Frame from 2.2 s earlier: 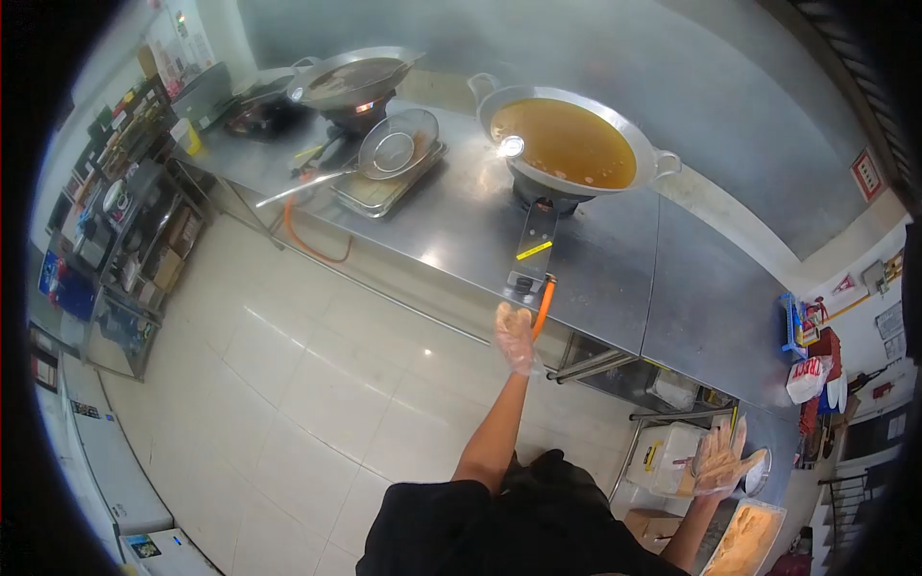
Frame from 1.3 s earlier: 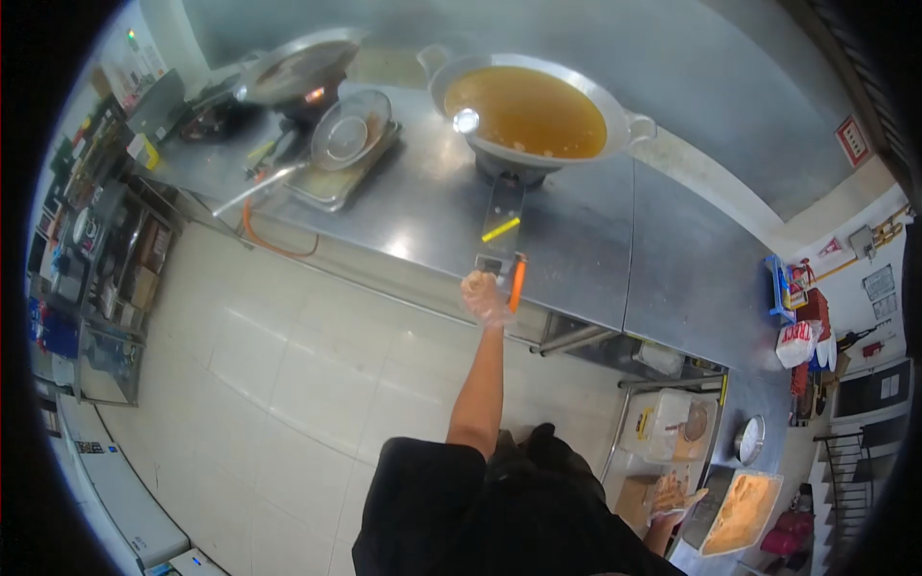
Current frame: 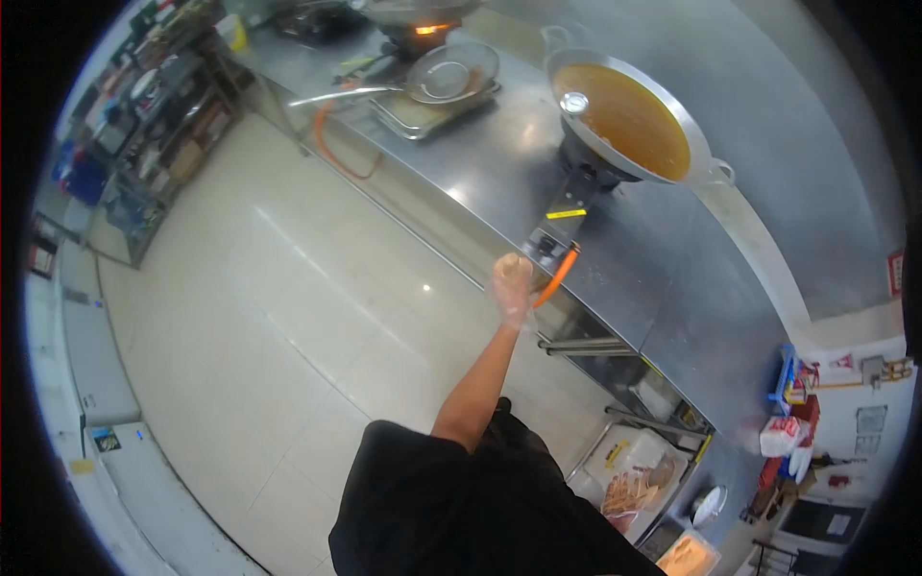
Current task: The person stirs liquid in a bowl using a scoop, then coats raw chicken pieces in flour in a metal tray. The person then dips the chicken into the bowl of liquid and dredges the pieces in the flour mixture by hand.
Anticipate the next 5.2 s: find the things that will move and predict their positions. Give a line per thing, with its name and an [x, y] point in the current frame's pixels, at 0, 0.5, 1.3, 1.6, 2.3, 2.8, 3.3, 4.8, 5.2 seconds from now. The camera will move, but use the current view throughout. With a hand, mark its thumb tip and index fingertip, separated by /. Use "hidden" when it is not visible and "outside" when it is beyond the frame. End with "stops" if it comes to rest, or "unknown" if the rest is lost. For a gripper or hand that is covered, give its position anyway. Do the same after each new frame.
left hand: [528, 264]/[517, 260] [465, 330]/[470, 328] [279, 225]/[299, 224] [250, 164]/[261, 164] [318, 74]/[314, 71] [334, 78]/[327, 77] [336, 80]/[330, 82] [467, 344]/[473, 376] [624, 504]/[615, 506]
right hand: [652, 493]/[638, 475] [542, 345]/[517, 333] [321, 216]/[313, 231] [343, 151]/[337, 166] [389, 168]/[391, 174] [317, 215]/[330, 226] [288, 219]/[306, 228] [400, 493]/[426, 473] outside/[540, 574]

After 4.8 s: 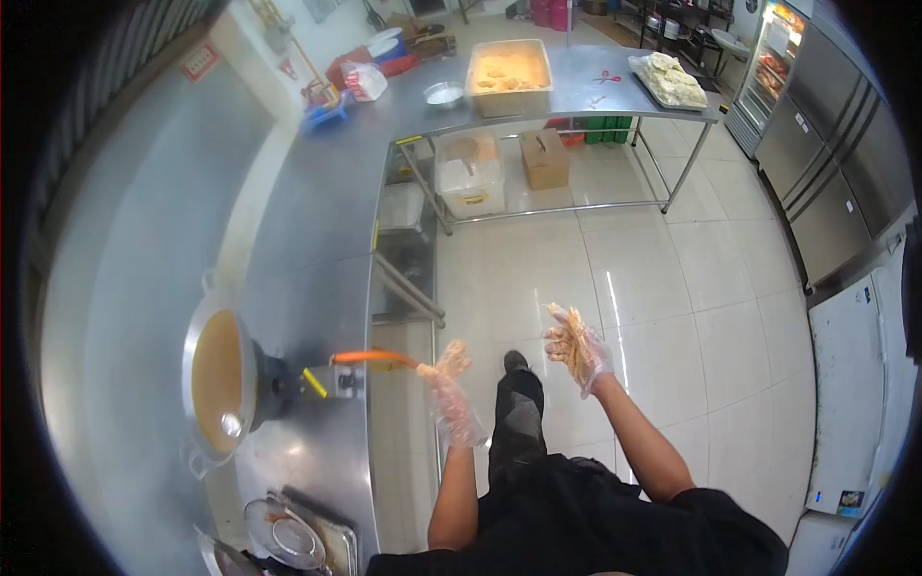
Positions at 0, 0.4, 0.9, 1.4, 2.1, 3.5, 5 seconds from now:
left hand: [427, 373]/[454, 350] [464, 163]/[473, 167] [488, 60]/[485, 63] [491, 70]/[493, 71] [508, 57]/[503, 59] [504, 57]/[506, 64] [506, 75]/[497, 74]
right hand: [585, 317]/[555, 315] [587, 159]/[565, 162] [531, 55]/[527, 60] [515, 77]/[514, 77] [529, 78]/[528, 81] [518, 58]/[528, 58] [514, 61]/[516, 63]

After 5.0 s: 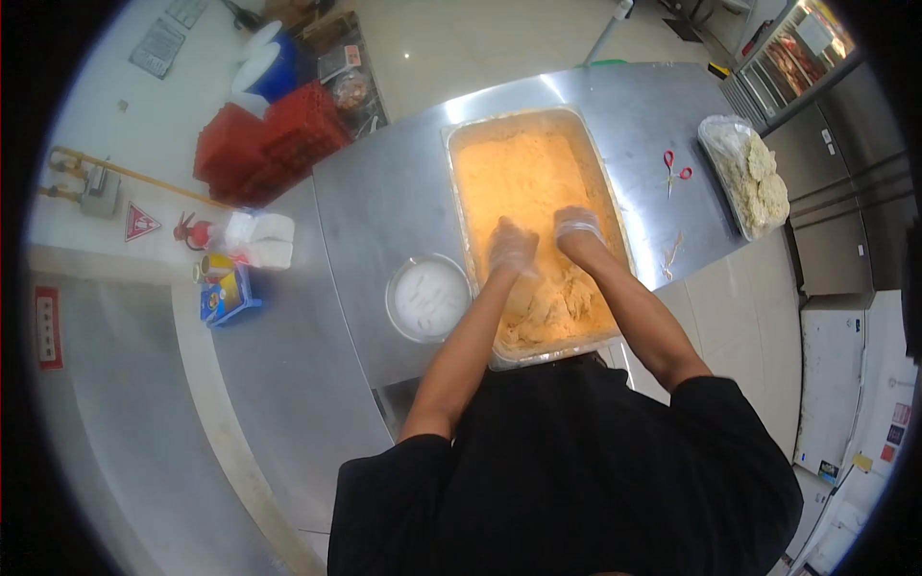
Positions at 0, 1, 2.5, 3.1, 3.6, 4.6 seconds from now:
flour-coated chicken piece: hidden [394, 288] [414, 298] [416, 296] [421, 294] [430, 293]
left hand: [535, 241]/[509, 225] [409, 295]/[397, 278] [399, 300]/[404, 297] [404, 303]/[405, 297] [408, 302]/[408, 292] [426, 299]/[420, 295]
right hand: [558, 227]/[558, 225] [442, 287]/[445, 263] [446, 278]/[448, 274] [443, 286]/[448, 281] [433, 291]/[442, 283] [420, 282]/[431, 276]

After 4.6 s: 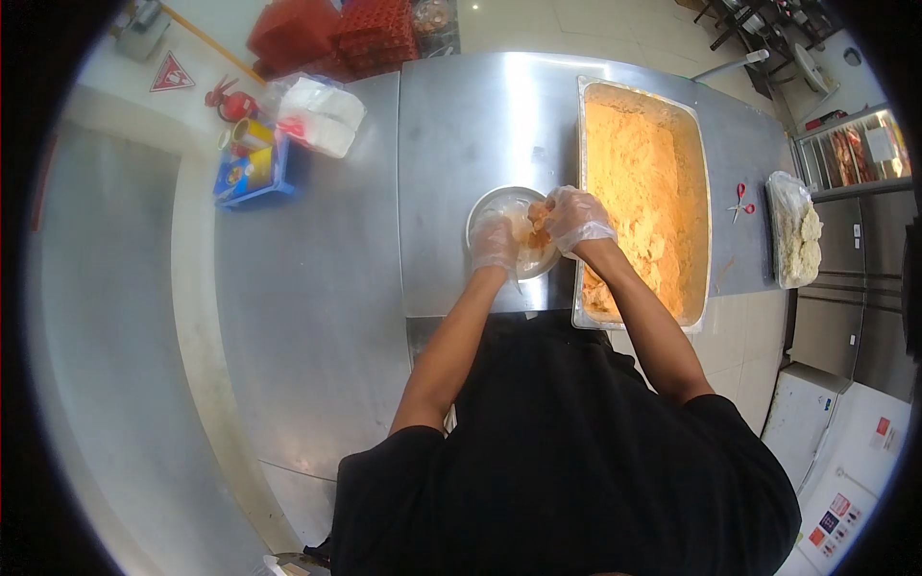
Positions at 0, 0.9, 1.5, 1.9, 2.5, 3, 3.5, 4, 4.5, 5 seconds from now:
flour-coated chicken piece: [517, 229] [510, 219] [503, 211] [498, 211] [496, 216] [488, 222] [554, 175] [630, 163] stops
flour-coated chicken piece: [540, 219] [533, 222] [528, 217] [524, 215] [529, 224] [517, 227] [588, 190] [666, 152] stops
left hand: [512, 233]/[504, 228] [512, 232]/[498, 210] [506, 221]/[499, 204] [509, 223]/[497, 209] [513, 231]/[497, 214] [510, 233]/[495, 222] [610, 177]/[596, 159] [629, 216]/[631, 211] [617, 228]/[624, 214] [657, 216]/[648, 199]
right hand: [545, 211]/[555, 209] [548, 213]/[553, 205] [531, 228]/[539, 211] [531, 222]/[536, 214] [536, 232]/[544, 221] [528, 225]/[539, 227] [632, 175]/[632, 170] [676, 247]/[670, 237] [676, 266]/[676, 259] [664, 227]/[669, 223]

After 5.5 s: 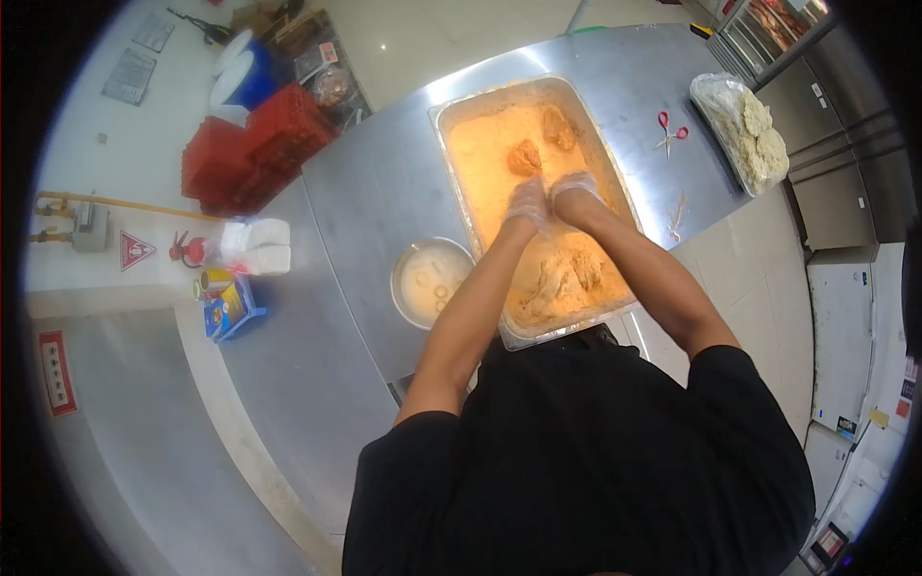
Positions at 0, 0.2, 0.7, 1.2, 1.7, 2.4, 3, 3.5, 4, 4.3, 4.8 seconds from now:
flour-coated chicken piece: hidden hidden hidden [416, 255] [432, 273] [431, 267] [434, 263] [437, 263] [439, 262] [441, 262] [427, 275]
flour-coated chicken piece: hidden hidden hidden [462, 247] [458, 271] [451, 265] [452, 259] hidden hidden hidden hidden
left hand: [546, 198]/[535, 188] [543, 192]/[537, 182] [561, 193]/[555, 184] [414, 274]/[400, 252] [415, 278]/[408, 269] [410, 265]/[414, 263] [415, 256]/[420, 259] [436, 254]/[442, 253] [459, 233]/[462, 233] [444, 246]/[446, 245] [458, 272]/[455, 273]
right hand: [568, 205]/[568, 201] [574, 199]/[573, 195] [574, 199]/[577, 195] [445, 269]/[457, 254] [459, 289]/[455, 276] [438, 270]/[440, 264] [445, 264]/[446, 263] [448, 268]/[444, 264] [467, 256]/[454, 234] [468, 269]/[454, 249] [459, 276]/[462, 266]

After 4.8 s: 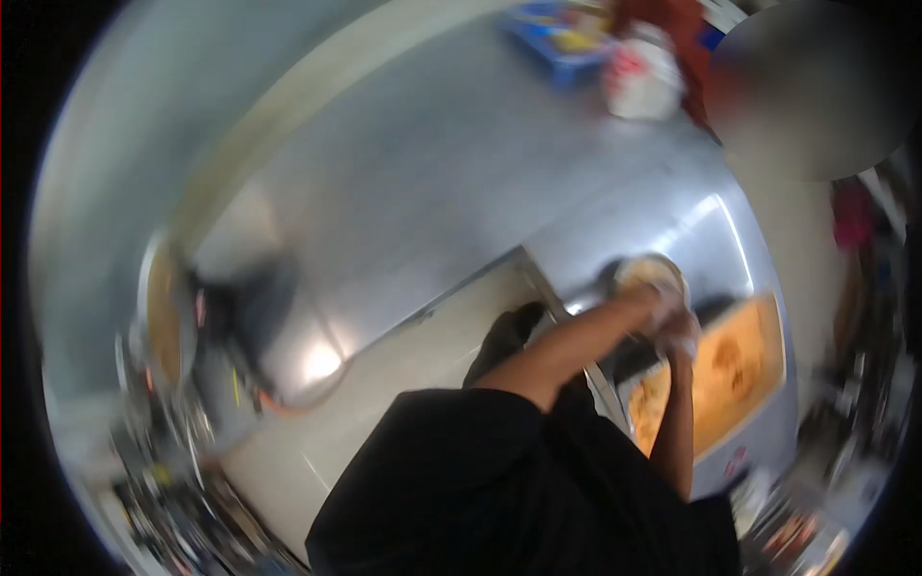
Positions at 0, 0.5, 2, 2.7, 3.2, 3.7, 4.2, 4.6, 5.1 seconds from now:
flour-coated chicken piece: [657, 292] [665, 289] [733, 304] [714, 356] hidden hidden hidden hidden hidden
flour-coated chicken piece: hidden [662, 306] [694, 318] [725, 395] [725, 395] hidden hidden hidden hidden
left hand: [666, 326]/[663, 321] [675, 305]/[676, 296] [752, 342]/[751, 332] [672, 380]/[670, 378] [668, 386]/[664, 384] [674, 394]/[675, 379] [673, 389]/[673, 373] [679, 399]/[679, 382] [683, 416]/[685, 397]
right hand: [663, 326]/[669, 327] [689, 326]/[695, 322] [741, 360]/[743, 352] [670, 438]/[671, 433] [649, 418]/[667, 405] [634, 366]/[649, 347] [623, 354]/[638, 334] [634, 351]/[650, 333] [670, 366]/[686, 353]

